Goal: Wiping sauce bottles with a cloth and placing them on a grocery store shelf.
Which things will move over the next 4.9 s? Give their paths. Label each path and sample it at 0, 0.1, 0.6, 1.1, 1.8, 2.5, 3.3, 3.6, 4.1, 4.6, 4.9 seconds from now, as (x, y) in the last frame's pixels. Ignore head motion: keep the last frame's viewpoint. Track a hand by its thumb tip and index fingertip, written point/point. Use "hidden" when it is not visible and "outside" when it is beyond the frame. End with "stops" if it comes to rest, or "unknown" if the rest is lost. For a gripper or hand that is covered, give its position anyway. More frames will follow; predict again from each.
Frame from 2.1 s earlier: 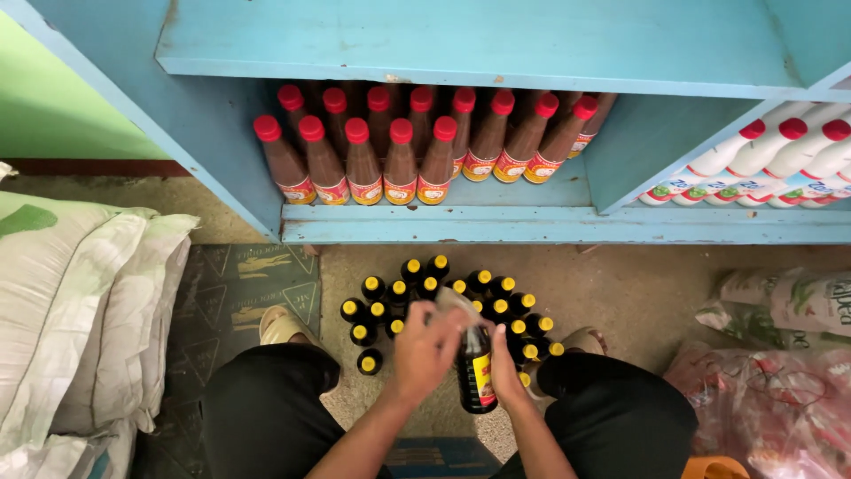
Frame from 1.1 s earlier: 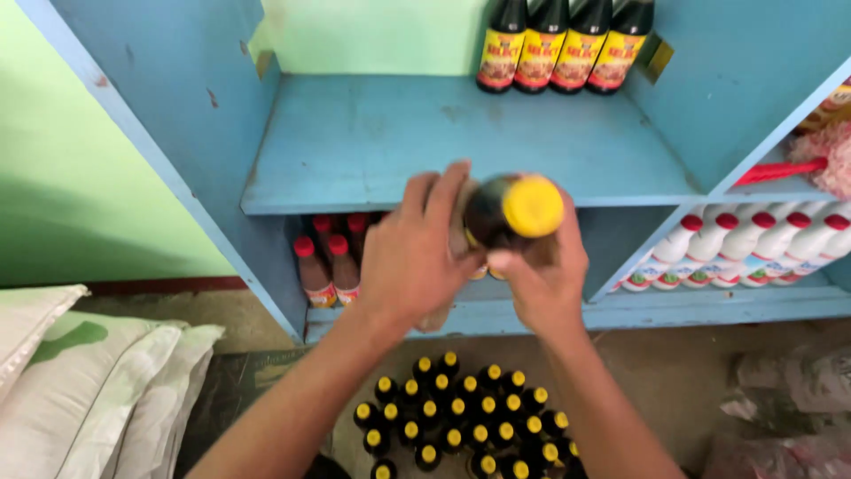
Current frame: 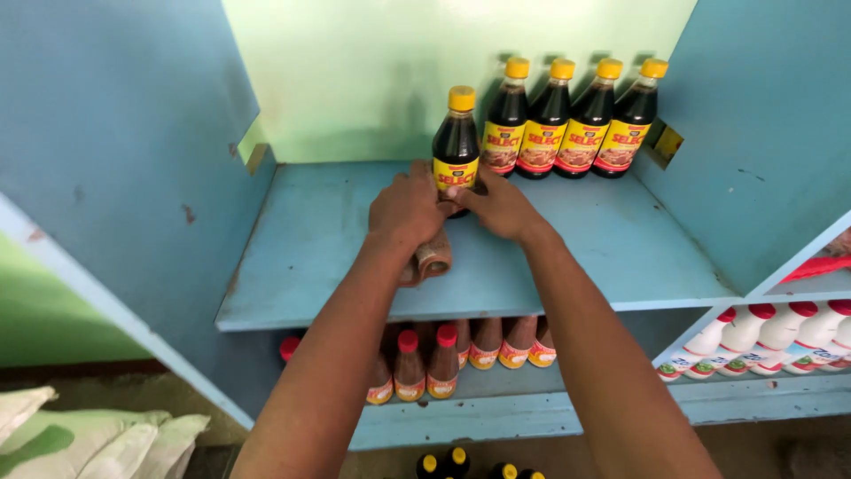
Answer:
dark sauce bottle with yellow cap: (456, 160) (453, 150) (467, 140) (466, 132) (465, 129) stops
brownish-grey wiping cloth: (429, 253) (427, 242) (439, 225) (445, 221) (446, 216) (450, 212) stops
left hand: (446, 205)/(420, 170) (454, 200)/(420, 172) (454, 179)/(425, 150) (455, 176)/(421, 159) (448, 172)/(420, 161) (449, 166)/(419, 162) (456, 169)/(414, 159) (454, 167)/(418, 164) stops
right hand: (441, 194)/(454, 171) (449, 188)/(465, 167) (473, 188)/(477, 178) (482, 191)/(478, 172) (478, 190)/(475, 170) (468, 198)/(477, 160) (472, 199)/(473, 162) stops

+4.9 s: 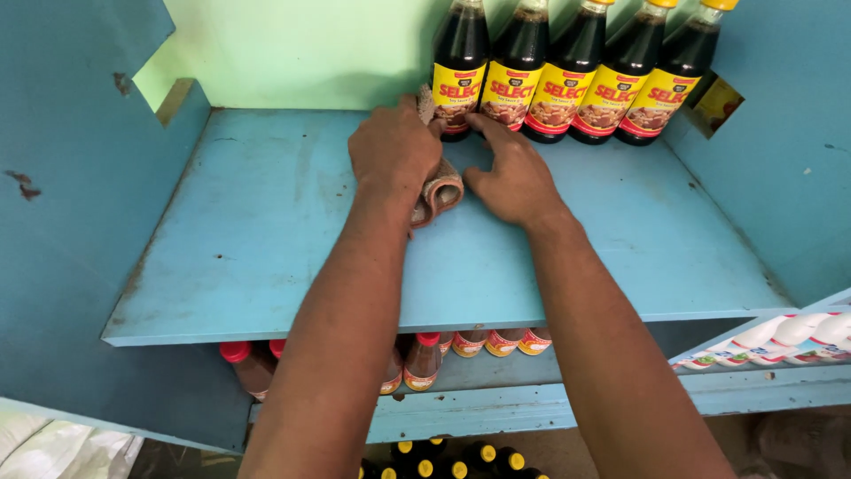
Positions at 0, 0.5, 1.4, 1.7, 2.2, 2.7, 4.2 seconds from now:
brownish-grey wiping cloth: (440, 182) (427, 175) (425, 171) (425, 171) (423, 171) (423, 170) outside
left hand: (441, 124)/(407, 118) (429, 118)/(409, 89) (425, 123)/(420, 82) (425, 124)/(418, 81) (425, 123)/(420, 79) (424, 123)/(421, 80) outside
right hand: (473, 176)/(468, 119) (475, 178)/(471, 116) (476, 180)/(471, 117) (478, 179)/(470, 116) (478, 179)/(470, 115) (478, 178)/(469, 115) outside

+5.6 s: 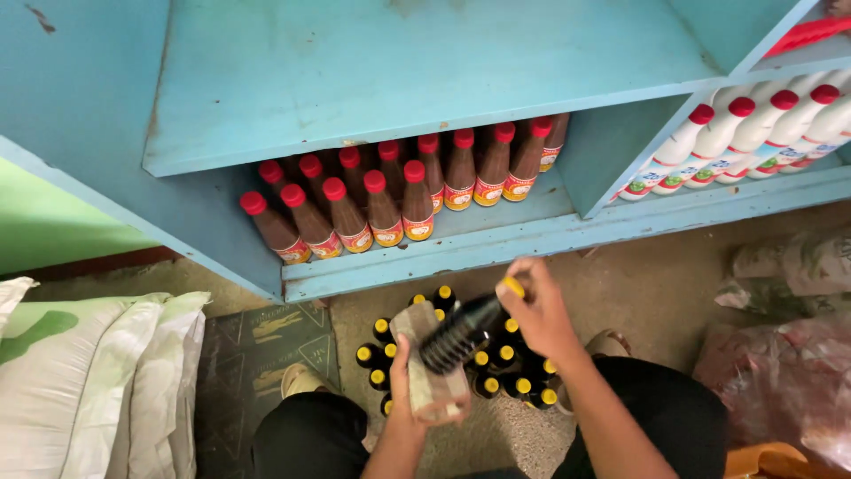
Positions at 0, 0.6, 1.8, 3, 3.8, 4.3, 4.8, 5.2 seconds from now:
brownish-grey wiping cloth: (431, 373) (434, 388) (415, 375) (454, 324) (470, 348) (462, 346) (465, 348) (472, 347)
dark sauce bottle with yellow cap: (465, 330) (455, 346) (451, 338) (490, 357) (482, 368) (479, 372) (478, 375) (488, 381)
left hand: (402, 333)/(445, 325) (419, 344)/(455, 353) (410, 349)/(417, 339) (461, 316)/(457, 301) (471, 361)/(477, 342) (460, 350)/(461, 331) (460, 351)/(465, 324) (472, 363)/(473, 343)
right hand: (499, 295)/(502, 282) (479, 313)/(496, 308) (486, 287)/(503, 311) (480, 378)/(494, 332) (474, 395)/(483, 355) (474, 395)/(480, 354) (475, 400)/(480, 355) (468, 388)/(485, 344)

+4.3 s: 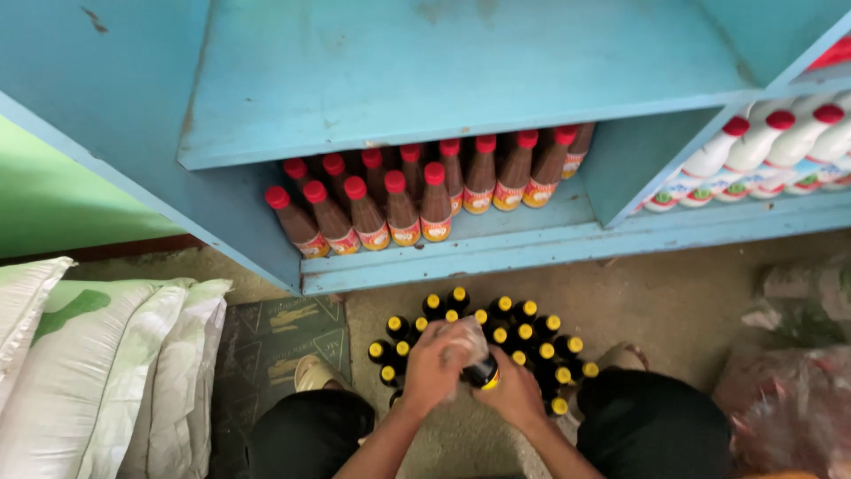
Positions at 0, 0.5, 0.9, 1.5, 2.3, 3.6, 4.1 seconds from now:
brownish-grey wiping cloth: (464, 343) (467, 345) (474, 344) (474, 341) (479, 345) (480, 352) (467, 337)
left hand: (462, 347)/(464, 328) (462, 348)/(469, 321) (473, 361)/(475, 340) (471, 356)/(461, 322) (476, 362)/(472, 329) (475, 369)/(470, 337) (462, 353)/(459, 327)
right hand: (474, 392)/(483, 352) (475, 397)/(484, 353) (469, 385)/(489, 342) (478, 386)/(482, 343) (511, 353)/(485, 349) (507, 348)/(487, 341) (511, 345)/(483, 352)

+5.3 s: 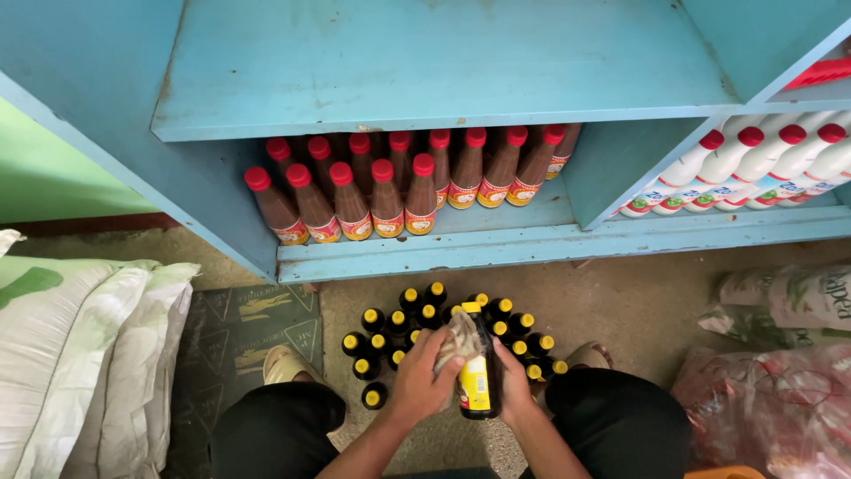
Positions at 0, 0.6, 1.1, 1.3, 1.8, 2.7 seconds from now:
brownish-grey wiping cloth: (460, 342) (459, 344) (460, 346) (445, 348) (483, 371) (488, 384)
left hand: (454, 356)/(448, 326) (459, 358)/(448, 326) (459, 363)/(452, 338) (447, 357)/(436, 332) (481, 386)/(479, 365) (483, 406)/(488, 375)
right hand: (496, 342)/(472, 338) (486, 344)/(468, 345) (486, 345)/(468, 355) (481, 346)/(465, 346) (498, 339)/(482, 328) (517, 336)/(491, 338)

